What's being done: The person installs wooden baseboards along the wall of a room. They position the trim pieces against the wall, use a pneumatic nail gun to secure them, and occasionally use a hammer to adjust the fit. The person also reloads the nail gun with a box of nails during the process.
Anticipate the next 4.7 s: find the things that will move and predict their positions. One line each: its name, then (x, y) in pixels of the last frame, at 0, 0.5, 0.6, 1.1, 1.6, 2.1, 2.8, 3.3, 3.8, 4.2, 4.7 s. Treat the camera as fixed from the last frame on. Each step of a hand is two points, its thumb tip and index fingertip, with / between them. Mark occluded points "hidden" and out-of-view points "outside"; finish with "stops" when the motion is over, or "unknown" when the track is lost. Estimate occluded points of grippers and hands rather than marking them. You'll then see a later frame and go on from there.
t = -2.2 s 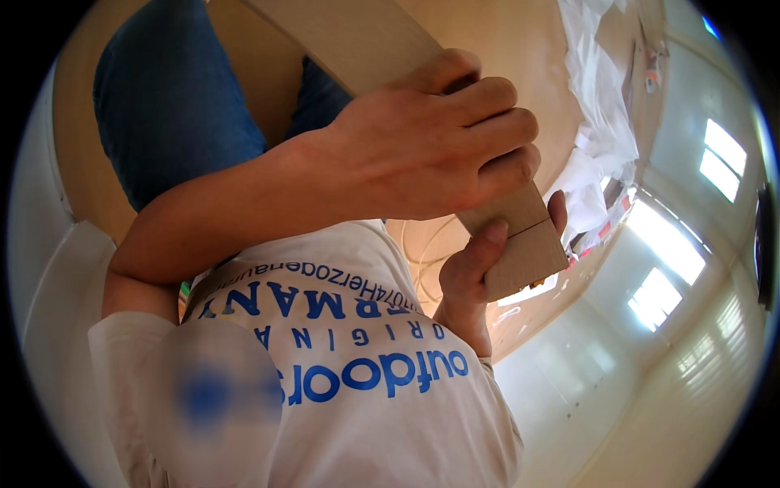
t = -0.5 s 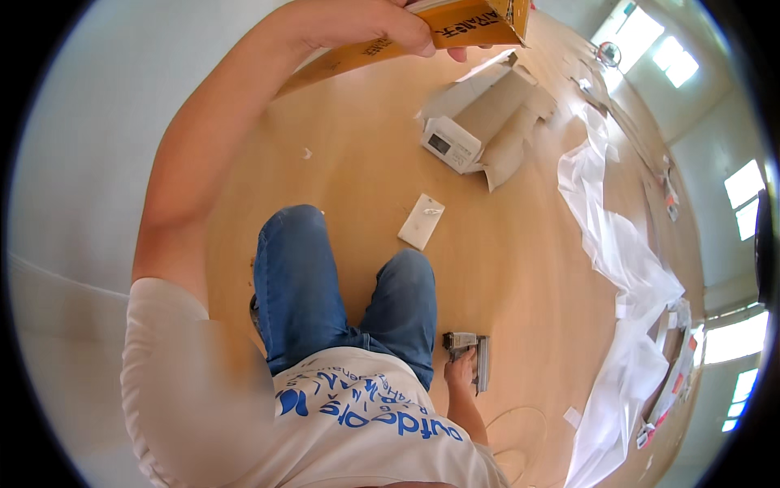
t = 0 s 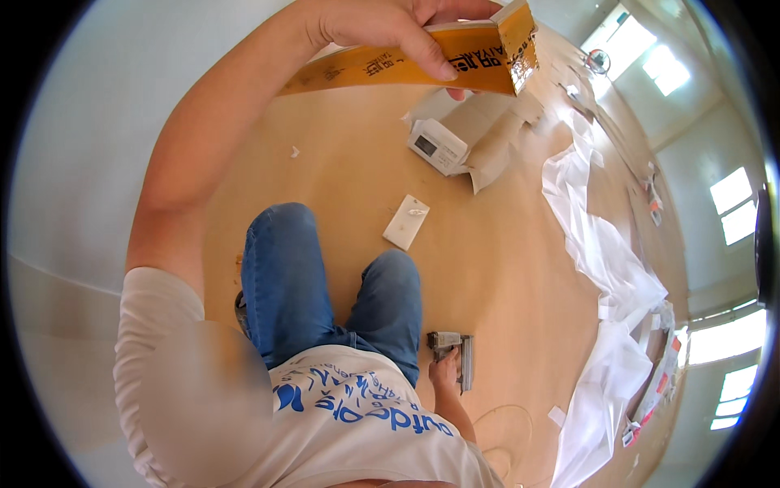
long wooden baseboard with folded end: (390, 65) (416, 87) (409, 92) (433, 128) (496, 141) (502, 168) (384, 137) (404, 146) (417, 157) (427, 162) (428, 170)
silver pneumatic nail gun: (453, 354) (452, 354) (453, 354) (454, 352) (448, 353) (527, 321) (574, 324) (568, 317) (560, 317) (558, 321) (550, 327)
left hand: (444, 84)/(513, 33) (464, 107)/(507, 29) (466, 114)/(513, 43) (504, 125)/(528, 104) (501, 187)/(546, 123) (486, 227)/(536, 150) (482, 250)/(523, 170) (475, 248)/(519, 198) (480, 260)/(512, 205) (475, 259)/(515, 214) (480, 266)/(511, 220)
right hand: (436, 363)/(459, 349) (436, 364)/(459, 350) (436, 365)/(459, 350) (443, 365)/(465, 350) (443, 358)/(458, 347) (510, 344)/(521, 337) (554, 360)/(554, 353) (553, 356)/(548, 346) (551, 351)/(558, 296) (551, 352)/(557, 301) (542, 354)/(548, 311)

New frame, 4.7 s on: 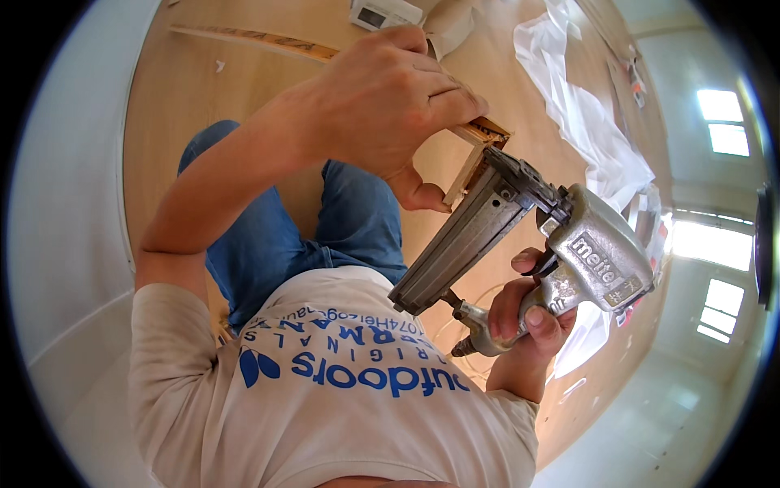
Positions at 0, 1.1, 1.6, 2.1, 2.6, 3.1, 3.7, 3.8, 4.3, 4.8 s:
long wooden baseboard with folded end: (323, 52) (322, 42) (281, 48) (133, 49) (84, 127) (51, 190) (112, 158) (119, 155) (112, 159) (118, 163)
silver pneumatic nail gun: (542, 248) (548, 248) (514, 249) (440, 246) (431, 238) stops
left hand: (435, 181)/(477, 109) (449, 188)/(482, 93) (448, 210)/(468, 96) (371, 226)/(365, 17) (229, 317)/(193, 115) unknown
right hand: (533, 312)/(542, 241) (532, 307)/(545, 238) (509, 267)/(513, 254) (425, 259)/(440, 239) (301, 100)/(300, 71) (53, 161)/(47, 159) (121, 210)/(116, 208) (131, 171)/(130, 161) (117, 152)/(123, 145) (111, 158)/(118, 153)

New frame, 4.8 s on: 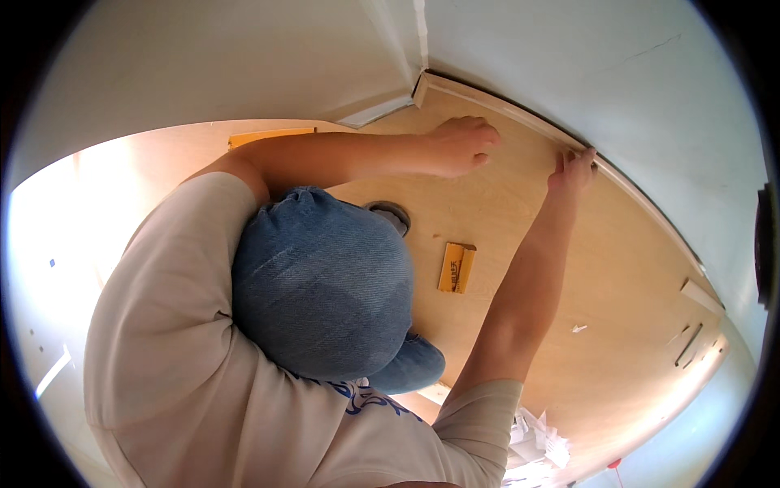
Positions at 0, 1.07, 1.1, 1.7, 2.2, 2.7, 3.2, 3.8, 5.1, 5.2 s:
long wooden baseboard with folded end: (578, 146) (579, 139) (578, 139) (595, 159) (578, 139) (583, 140) (592, 159) (591, 156) (571, 146) (574, 151)
silver pneumatic nail gun: (314, 379) (314, 379) (314, 379) (314, 379) (314, 379) (325, 373) (398, 410) (581, 211) (531, 284) (503, 263)
left hand: (487, 151)/(496, 140) (475, 102)/(474, 108) (484, 114)/(483, 114) (520, 137)/(551, 128) (522, 128)/(526, 117) (525, 126)/(530, 116) (516, 132)/(520, 125) (517, 142)/(528, 136) (526, 158)/(536, 148) (525, 164)/(534, 155)
right hand: (591, 149)/(589, 152) (582, 140)/(584, 145) (582, 140)/(584, 146) (561, 173)/(569, 180) (355, 381)/(372, 393) (329, 373)/(323, 380) (403, 396)/(402, 395) (566, 224)/(577, 199) (542, 283)/(537, 260) (519, 267)/(514, 240)

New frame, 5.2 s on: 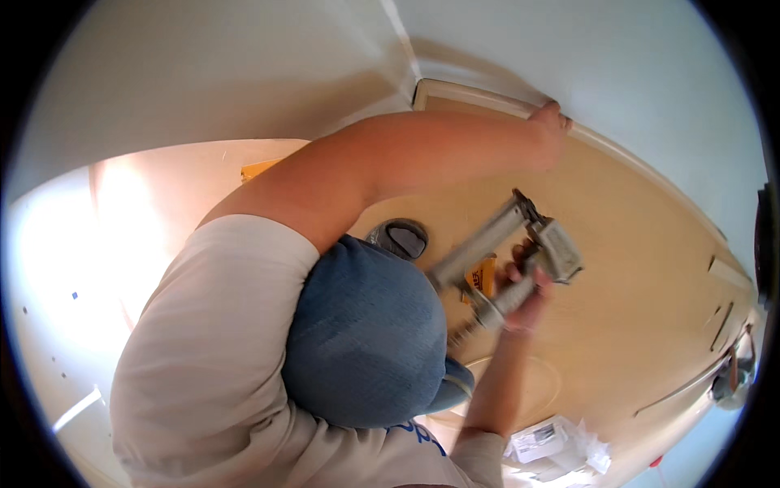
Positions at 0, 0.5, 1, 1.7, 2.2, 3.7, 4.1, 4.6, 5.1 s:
long wooden baseboard with folded end: (579, 132) (582, 136) (579, 135) (574, 132) (609, 144) stops
silver pneumatic nail gun: (518, 262) (459, 122) (456, 119) (460, 120) (474, 200) (460, 167) (555, 323) (563, 308) (561, 310)
short orange-backed baseboard piece: (480, 277) (480, 277) (480, 277) (480, 277) (480, 277) (480, 277) (480, 277) (480, 277) (465, 256)
left hand: (531, 155)/(539, 145) (522, 164)/(542, 152) (518, 160)/(544, 145) (523, 154)/(527, 151) (370, 127)/(372, 113) (371, 140)/(373, 122) (365, 147)/(372, 130) (292, 183)/(308, 157) (290, 167)/(296, 149)
right hand: (539, 266)/(530, 238) (475, 167)/(458, 154) (475, 167)/(453, 152) (470, 171)/(459, 154) (483, 207)/(481, 186) (476, 161)/(462, 150) (556, 320)/(558, 302) (535, 307)/(566, 305) (478, 257)/(504, 258)

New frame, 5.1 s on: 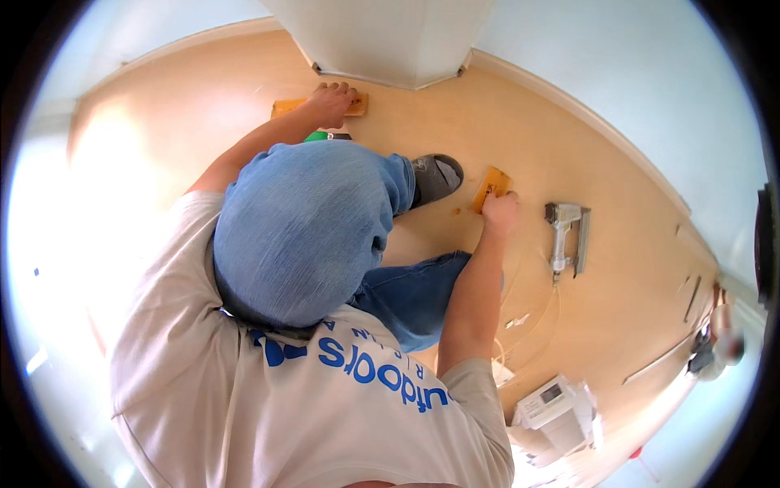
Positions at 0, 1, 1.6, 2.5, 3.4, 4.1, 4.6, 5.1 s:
short orange-backed baseboard piece: (491, 189) (447, 87) (448, 67) (425, 70) stops
medium orange-backed baseboard piece: (317, 107) (353, 102) (353, 102) (346, 107) (350, 71) (352, 66) (358, 66) (366, 74)
left hand: (344, 107)/(351, 94) (420, 122)/(424, 108) (415, 100)/(402, 101) (335, 132)/(340, 109) (336, 72)/(326, 75) (337, 70)/(330, 77) stops
right hand: (497, 196)/(515, 199) (437, 104)/(456, 109) (429, 88)/(455, 88) (395, 120)/(412, 115) (410, 107)/(427, 102) (416, 97)/(431, 97) (417, 92)/(430, 97) (425, 108)/(465, 86)

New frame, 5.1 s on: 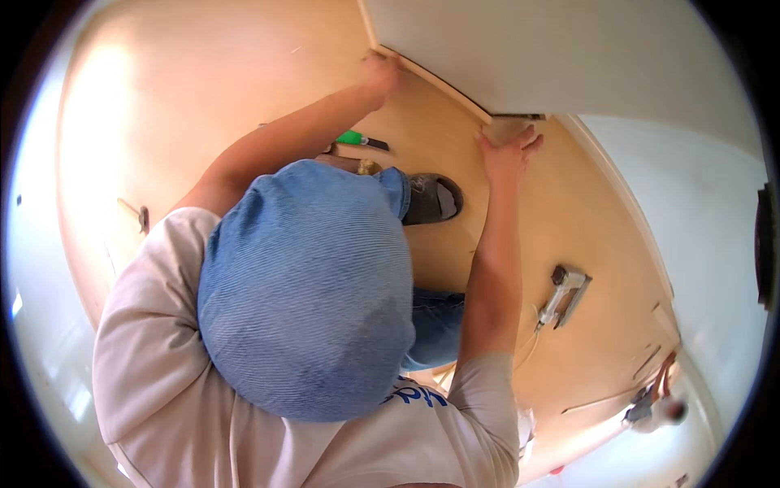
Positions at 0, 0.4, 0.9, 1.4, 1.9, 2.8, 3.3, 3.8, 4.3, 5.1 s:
short orange-backed baseboard piece: (509, 129) (534, 140) (536, 129) (536, 128) (538, 129) (537, 129) (538, 128) (513, 130) stops
left hand: (397, 56)/(386, 60) (390, 54)/(383, 55) (390, 53)/(387, 57) (390, 54)/(385, 58) (406, 61)/(398, 60) (402, 60)/(399, 59) (401, 61)/(396, 60) (396, 58)/(396, 54) (394, 50)/(391, 45) (395, 56)/(389, 59)
right hand: (482, 136)/(532, 127) (488, 144)/(541, 137) (482, 132)/(538, 126) (478, 127)/(529, 123) (481, 127)/(525, 119) (490, 126)/(525, 120) (500, 116)/(520, 117) (496, 112)/(513, 110) (497, 110)/(514, 108) (493, 112)/(508, 107)

